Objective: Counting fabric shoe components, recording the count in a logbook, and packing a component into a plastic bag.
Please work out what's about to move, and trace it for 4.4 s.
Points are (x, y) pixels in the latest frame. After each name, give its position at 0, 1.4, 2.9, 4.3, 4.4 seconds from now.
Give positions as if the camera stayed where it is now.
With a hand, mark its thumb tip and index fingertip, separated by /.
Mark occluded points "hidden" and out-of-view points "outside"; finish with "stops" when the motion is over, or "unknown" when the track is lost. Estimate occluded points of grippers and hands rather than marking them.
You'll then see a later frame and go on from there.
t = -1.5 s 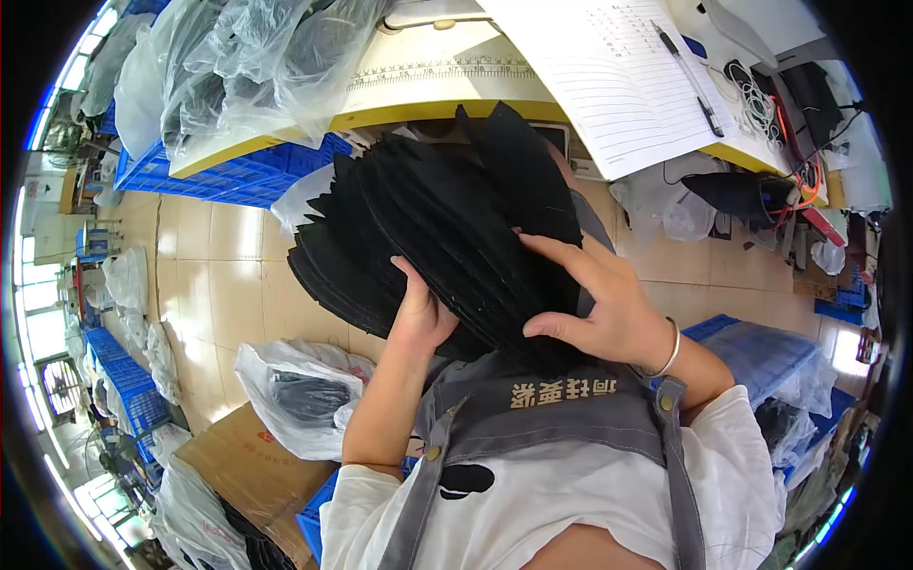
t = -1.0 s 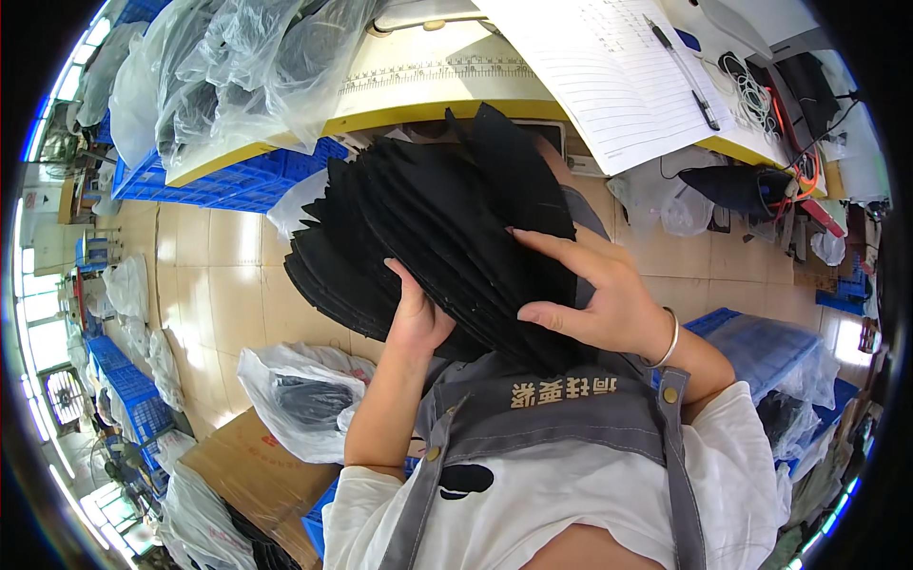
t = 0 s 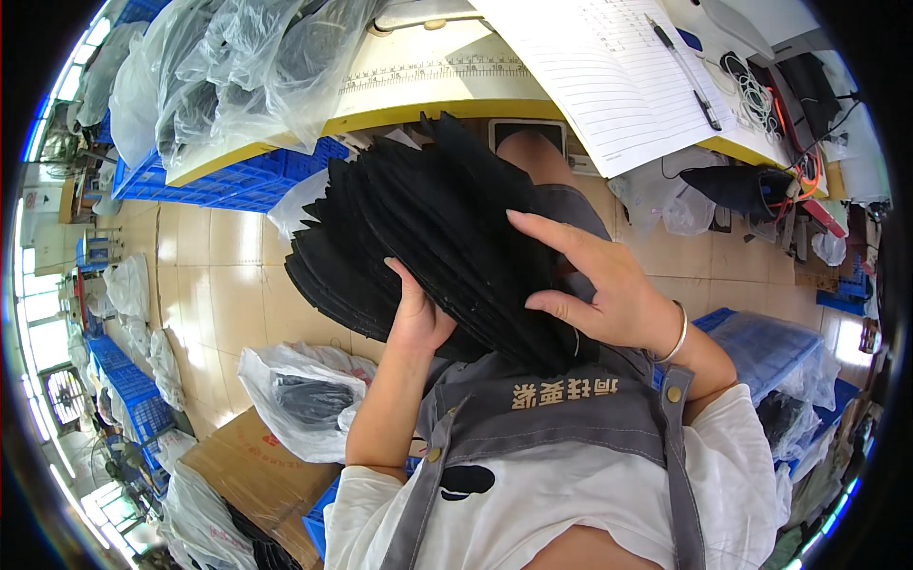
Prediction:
right hand: (535, 313)/(521, 219) (543, 275)/(514, 230) (522, 304)/(513, 240) (527, 282)/(505, 235) (516, 294)/(507, 234)

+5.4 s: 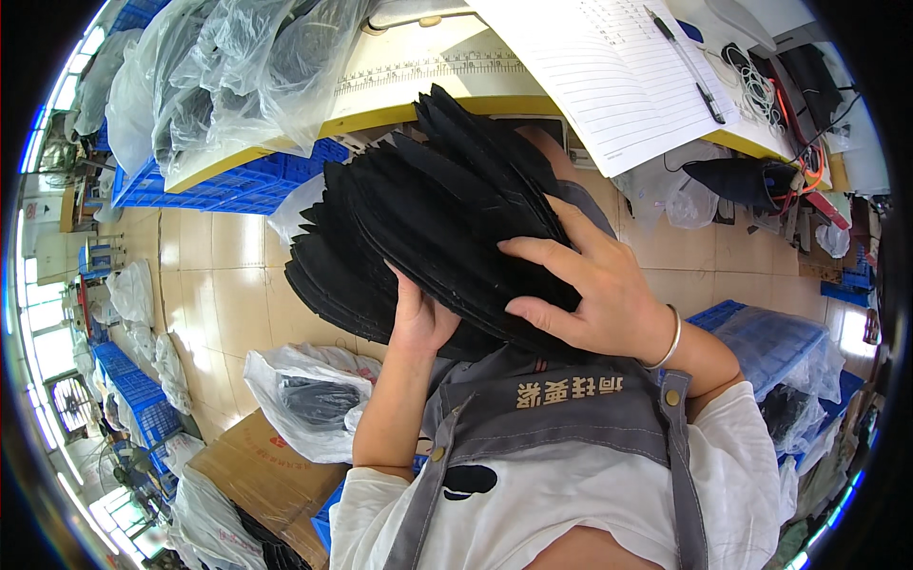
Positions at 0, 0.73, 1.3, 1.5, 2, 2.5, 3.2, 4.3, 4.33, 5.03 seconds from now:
left hand: (371, 266)/(444, 223) (383, 266)/(453, 219) (381, 265)/(452, 222) (390, 264)/(449, 223) (380, 265)/(462, 224) stops
right hand: (518, 305)/(519, 249) (519, 303)/(510, 241) (527, 281)/(536, 267) (534, 273)/(548, 262) (532, 275)/(504, 236) (538, 272)/(493, 223) (528, 274)/(490, 239) (523, 284)/(493, 237) (524, 280)/(492, 237) (504, 308)/(489, 242)

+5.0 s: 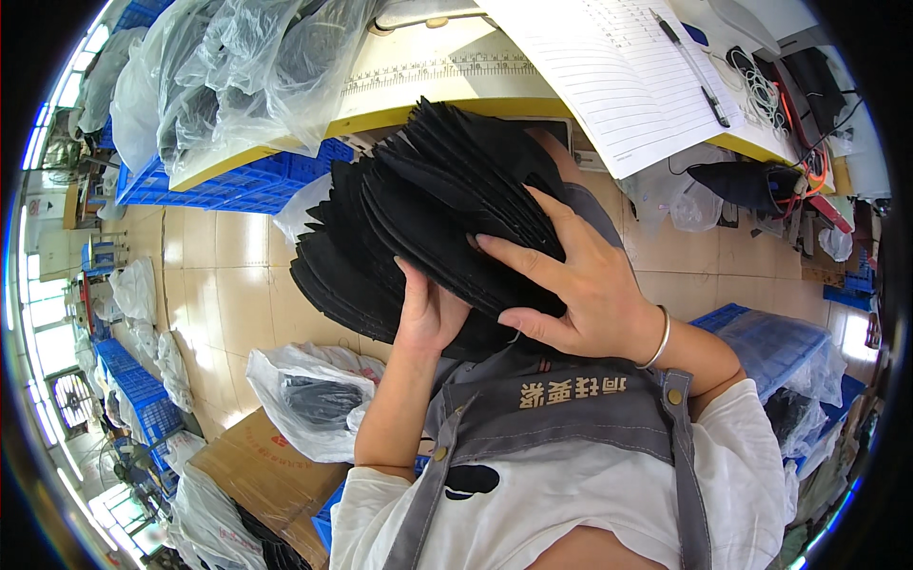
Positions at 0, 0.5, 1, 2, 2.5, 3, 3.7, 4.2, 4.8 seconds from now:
stack of black fabric shoe pieces: (435, 231) (434, 230) (432, 229) (445, 230) (457, 229) stops
left hand: (388, 262)/(456, 213) (389, 268)/(463, 224) (467, 269)/(476, 229) (426, 284)/(453, 231) unknown
right hand: (510, 309)/(496, 244) (537, 284)/(494, 238) (545, 263)/(530, 175) (537, 287)/(529, 201) (539, 296)/(529, 209) (563, 265)/(539, 219) (536, 293)/(533, 232) (544, 278)/(529, 221) (535, 300)/(531, 218)

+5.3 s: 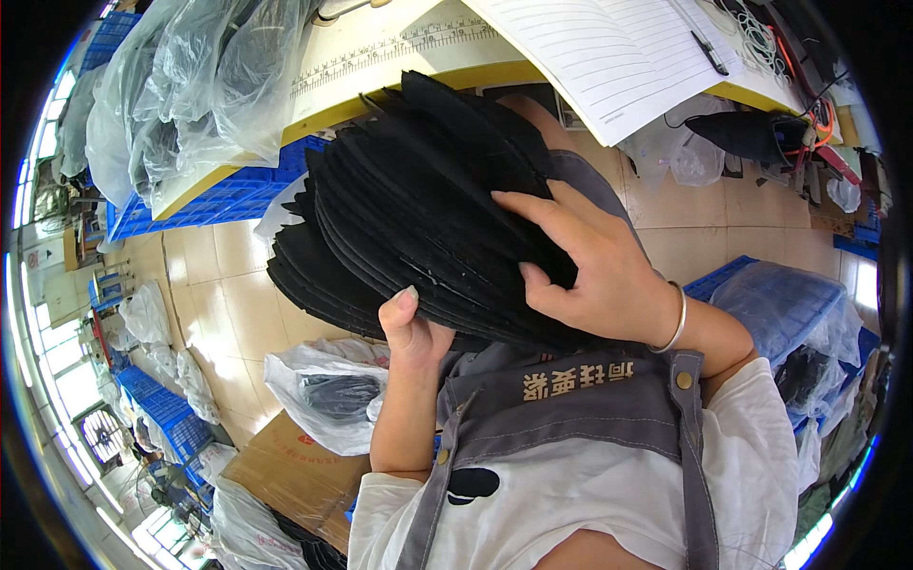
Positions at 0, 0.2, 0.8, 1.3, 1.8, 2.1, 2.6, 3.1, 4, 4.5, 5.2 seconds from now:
right hand: (530, 271)/(512, 201) (540, 265)/(514, 200) (559, 241)/(522, 228) (518, 287)/(497, 202) (535, 253)/(512, 233) (544, 254)/(512, 230) (528, 275)/(515, 230) (512, 273)/(497, 227) (525, 249)/(506, 224) (519, 252)/(532, 220) (524, 258)/(525, 225)

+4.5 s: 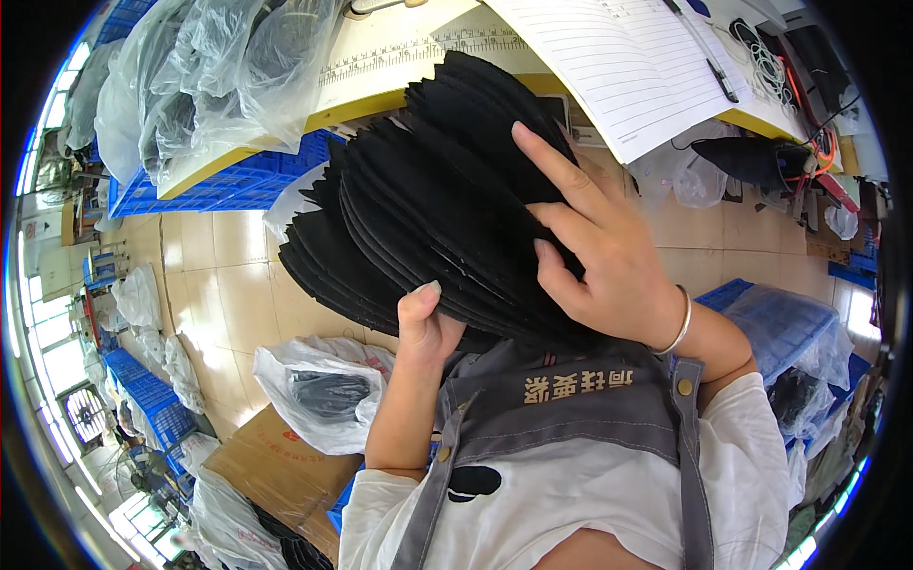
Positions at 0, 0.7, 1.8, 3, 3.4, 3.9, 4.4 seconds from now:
left hand: (430, 290)/(450, 223) (430, 291)/(449, 223) (431, 290)/(454, 226) (435, 287)/(462, 224) (435, 285)/(462, 226) (445, 281)/(472, 219) (438, 280)/(469, 221)
right hand: (535, 256)/(550, 225) (540, 262)/(543, 230) (563, 235)/(534, 195) (515, 296)/(517, 220) (549, 260)/(520, 217) (570, 235)/(533, 178) (555, 242)/(514, 185)

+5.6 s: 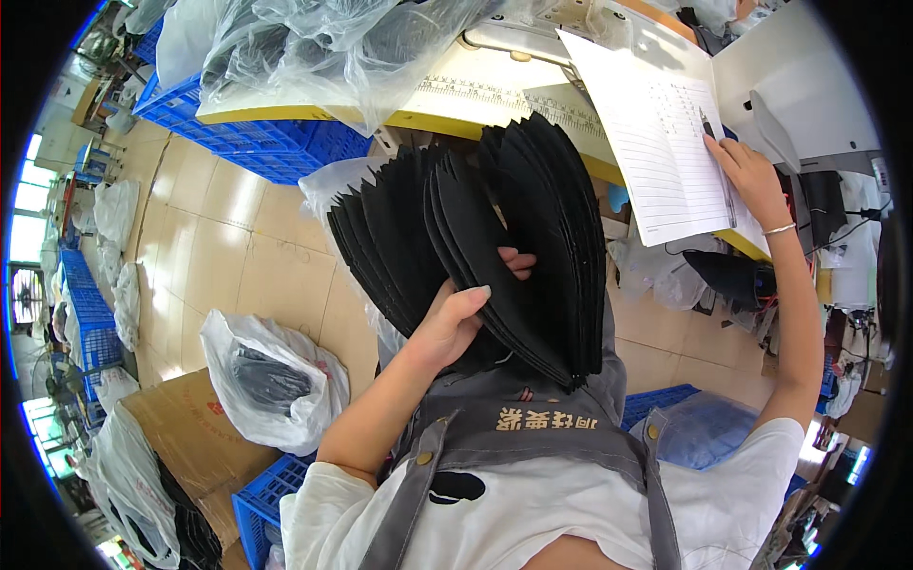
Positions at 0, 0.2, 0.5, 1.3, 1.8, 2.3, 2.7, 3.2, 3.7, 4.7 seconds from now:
black and clear pen: (719, 167) (721, 173) (757, 157) (735, 182) (738, 172) (769, 159) (760, 121) (765, 149) (770, 154) (759, 146)
left hand: (485, 290)/(514, 251) (483, 293)/(514, 253) (481, 295)/(512, 253) (508, 314)/(524, 257) (501, 323)/(519, 261) (471, 317)/(505, 267) (435, 318)/(474, 273) (449, 324)/(476, 274) (453, 319)/(475, 266) (407, 316)/(450, 280)
right hand: (731, 166)/(711, 137) (731, 163)/(717, 141) (723, 132)/(726, 126) (718, 141)/(709, 122) (727, 142)/(727, 114) (719, 118)/(712, 132) (704, 99)/(709, 131) (721, 116)/(715, 137) (727, 119)/(721, 145) (713, 120)/(719, 148)

